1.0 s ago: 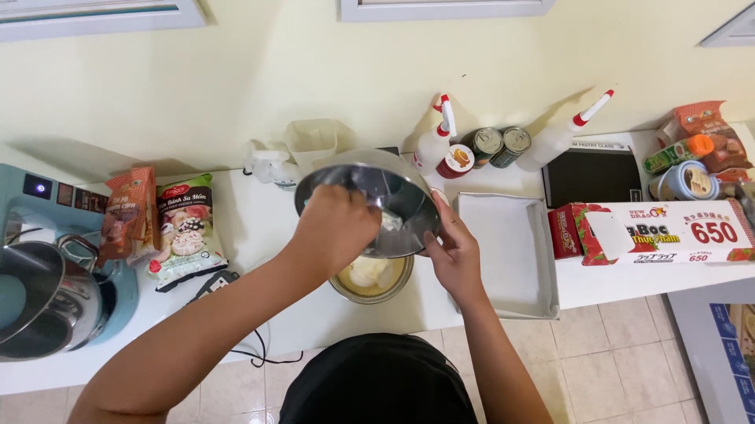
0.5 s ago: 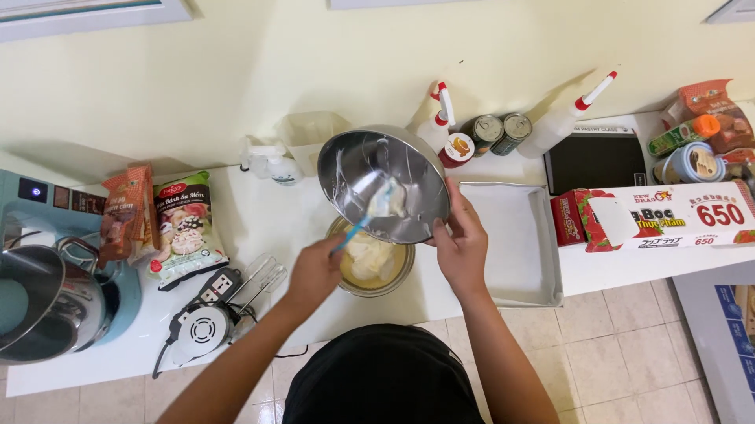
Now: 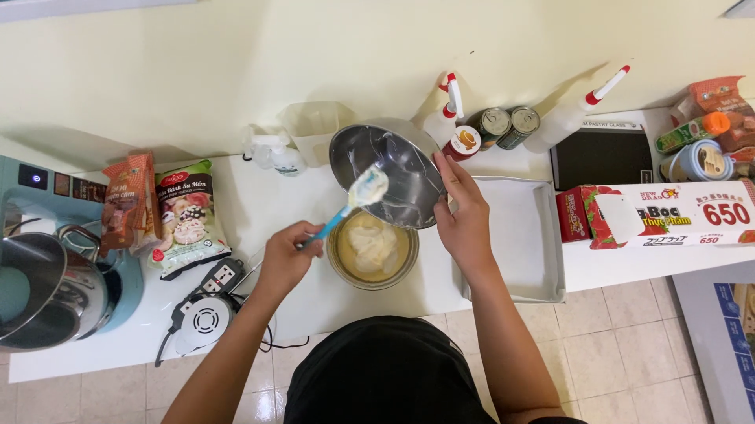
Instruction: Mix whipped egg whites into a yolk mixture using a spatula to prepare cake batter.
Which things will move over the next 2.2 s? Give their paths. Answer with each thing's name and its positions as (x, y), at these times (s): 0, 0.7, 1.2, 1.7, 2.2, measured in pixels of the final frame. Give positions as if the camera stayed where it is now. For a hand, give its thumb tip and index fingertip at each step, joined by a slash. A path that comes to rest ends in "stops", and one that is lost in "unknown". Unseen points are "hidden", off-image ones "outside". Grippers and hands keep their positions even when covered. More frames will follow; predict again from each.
large stainless steel mixing bowl: (388, 172) (383, 165) (408, 149) (378, 162) (363, 175)
blue spatula: (347, 208) (362, 211) (360, 230) (349, 221) (356, 232)
left hand: (322, 244)/(325, 232) (342, 247)/(344, 235) (327, 276)/(340, 253) (324, 255)/(333, 244) (321, 262)/(324, 253)
right hand: (443, 200)/(437, 150) (439, 196)/(445, 147) (455, 184)/(471, 140) (433, 195)/(431, 149) (409, 216)/(405, 185)

